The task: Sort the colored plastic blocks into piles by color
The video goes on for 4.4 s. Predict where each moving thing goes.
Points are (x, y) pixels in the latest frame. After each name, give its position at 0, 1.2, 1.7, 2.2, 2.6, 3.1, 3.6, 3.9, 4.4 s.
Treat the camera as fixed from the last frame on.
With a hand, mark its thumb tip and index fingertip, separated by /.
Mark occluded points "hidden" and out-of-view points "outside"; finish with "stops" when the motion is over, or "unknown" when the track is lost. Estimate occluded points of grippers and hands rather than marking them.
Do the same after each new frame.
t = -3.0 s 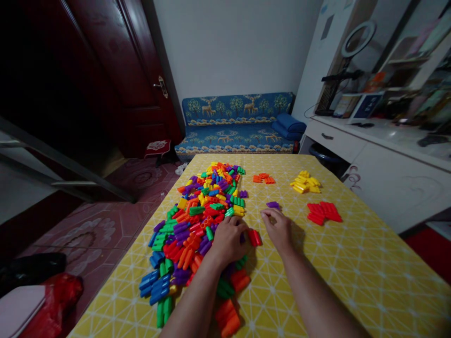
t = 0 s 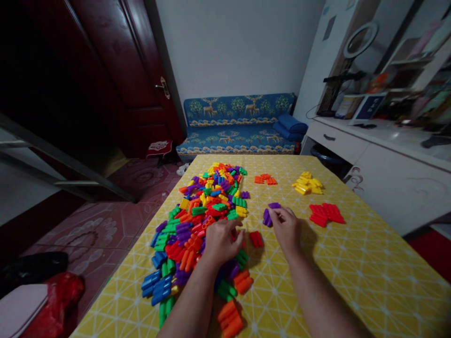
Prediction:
purple block: (267, 218) (271, 207) stops
red block: (256, 239) (258, 236) (292, 232) (358, 226) stops
orange block: hidden (238, 222) (239, 222) (238, 221) (241, 223) (259, 217) (272, 192) (280, 169) (280, 169)
red block: hidden hidden hidden hidden hidden hidden (220, 217) (220, 216) (237, 223)
left hand: (241, 232)/(243, 227) (236, 224)/(238, 216) (237, 225)/(239, 216) (237, 224)/(236, 215) (237, 226)/(237, 215) (230, 220)/(233, 216) (218, 220)/(221, 210) (219, 216)/(222, 210) (232, 218)/(233, 216)
right hand: (271, 211)/(270, 214) (255, 244)/(254, 235) unknown

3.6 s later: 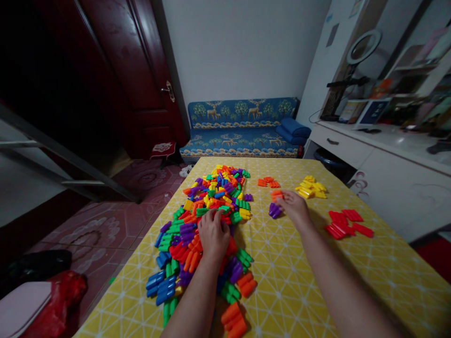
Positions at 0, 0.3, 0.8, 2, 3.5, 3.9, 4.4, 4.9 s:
orange block: (277, 195) (284, 173) stops
red block: (225, 220) (225, 218) (242, 226) (333, 221) stops
green block: (236, 218) (236, 218) hidden (236, 218) (250, 227) (253, 224) (258, 221) (257, 220)
left hand: (223, 223)/(225, 213) (223, 218)/(226, 213) (236, 221)/(237, 219) (231, 219)/(233, 215) (241, 225)/(242, 225) (237, 224)/(240, 224) stops
right hand: (274, 199)/(278, 192) (262, 210)/(266, 200) (244, 229)/(246, 216) (327, 221)/(309, 214) (248, 227)/(247, 222) (253, 223)/(253, 220) (260, 220)/(260, 217) (259, 220)/(259, 218)

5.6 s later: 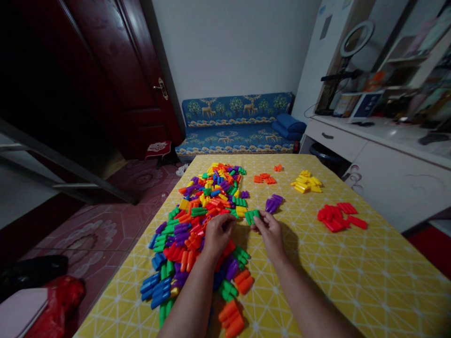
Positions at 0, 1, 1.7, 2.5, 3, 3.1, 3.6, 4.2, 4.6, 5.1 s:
green block: (252, 217) (264, 220) (281, 234) stops
yellow block: (241, 211) (241, 211) (241, 211) (243, 214) (273, 204) (293, 197) (307, 194) stops
green block: hidden hidden hidden (232, 216) (233, 222) (232, 222) (245, 216) (245, 218) (272, 218) (276, 214)
green block: hidden hidden hidden hidden hidden hidden (230, 219) (234, 222) (236, 223) (246, 222)
left hand: (233, 223)/(236, 222) (232, 224)/(236, 222) (233, 223)/(236, 222) (232, 223)/(235, 210) (235, 227)/(237, 214) (236, 227)/(238, 214) (233, 223)/(237, 213) (235, 224)/(237, 217) (234, 222)/(236, 218) (235, 221)/(238, 222)
right hand: (254, 217)/(255, 215) (264, 218)/(263, 217) (278, 221)/(278, 219) (242, 219)/(238, 210) (264, 202)/(266, 199) (284, 197)/(288, 194) (260, 216)/(258, 206) (248, 231)/(239, 221) (271, 218)/(271, 212) (251, 221)/(248, 216)

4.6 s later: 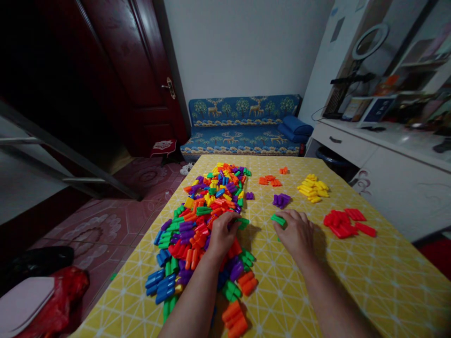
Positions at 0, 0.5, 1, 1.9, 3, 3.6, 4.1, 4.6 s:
green block: (242, 223) (252, 224) (279, 222) stops
red block: hidden hidden hidden (226, 219) (238, 218) (257, 225) (305, 229) (361, 235)
left hand: (238, 223)/(241, 219) (240, 222)/(243, 223) (226, 220)/(219, 207) (220, 222)/(224, 216) (237, 219)/(241, 215) (247, 226)/(250, 223) (240, 222)/(244, 222) (240, 227)/(247, 229)
right hand: (276, 220)/(276, 215) (256, 223)/(253, 218) (289, 214)/(285, 214) (276, 216)/(272, 215) (264, 221)/(259, 222) (255, 225)/(254, 222) unknown

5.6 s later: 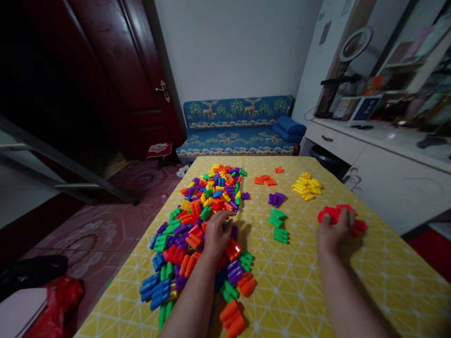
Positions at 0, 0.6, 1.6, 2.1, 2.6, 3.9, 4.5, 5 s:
purple block: hidden hidden hidden (218, 215) (231, 218) (263, 202) stops
orange block: hidden hidden hidden hidden hidden (231, 222) (246, 224) (250, 218)
red block: hidden hidden (227, 218) (229, 220) hidden hidden (233, 228) (225, 222)
left hand: (230, 221)/(235, 216) (228, 230)/(233, 217) (222, 224)/(224, 210) (222, 214)/(223, 211) (226, 213)/(224, 212) (225, 228)/(232, 215) (235, 231)/(238, 222) (227, 219)/(230, 212)
right hand: (325, 213)/(338, 205) (253, 234)/(249, 234) (235, 223)/(231, 213) (236, 225)/(235, 211) (232, 225)/(232, 209) (239, 227)/(237, 216) (242, 224)/(240, 215) (245, 221)/(247, 209)

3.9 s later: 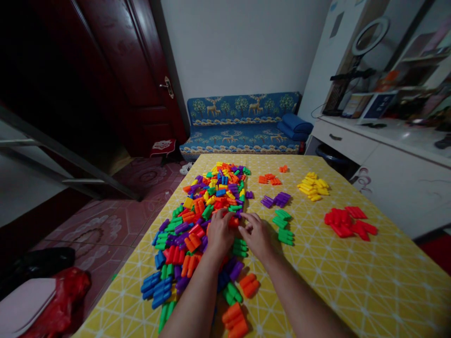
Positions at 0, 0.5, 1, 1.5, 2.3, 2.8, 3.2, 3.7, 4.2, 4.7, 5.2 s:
orange block: (235, 222) (250, 224) (254, 218) (254, 216) (254, 214) (277, 174) stops
red block: hidden (236, 228) (228, 221) (235, 219) (236, 213) (236, 214) (241, 219) (264, 191) (277, 174) stops
purple block: (249, 195) (249, 195) (249, 195) (249, 195) (249, 195) (249, 195) (249, 195) (249, 195) (249, 195) (248, 197) (265, 201)
left hand: (228, 228)/(236, 215) (239, 231)/(241, 221) (231, 218)/(234, 211) (232, 213)/(230, 209) (237, 214)/(238, 213) (239, 216)/(239, 214) (237, 214)/(237, 219) (241, 223)/(242, 217) (236, 223)/(239, 219) stops
right hand: (243, 226)/(240, 215) (246, 224)/(244, 214) (249, 221)/(251, 208) unknown

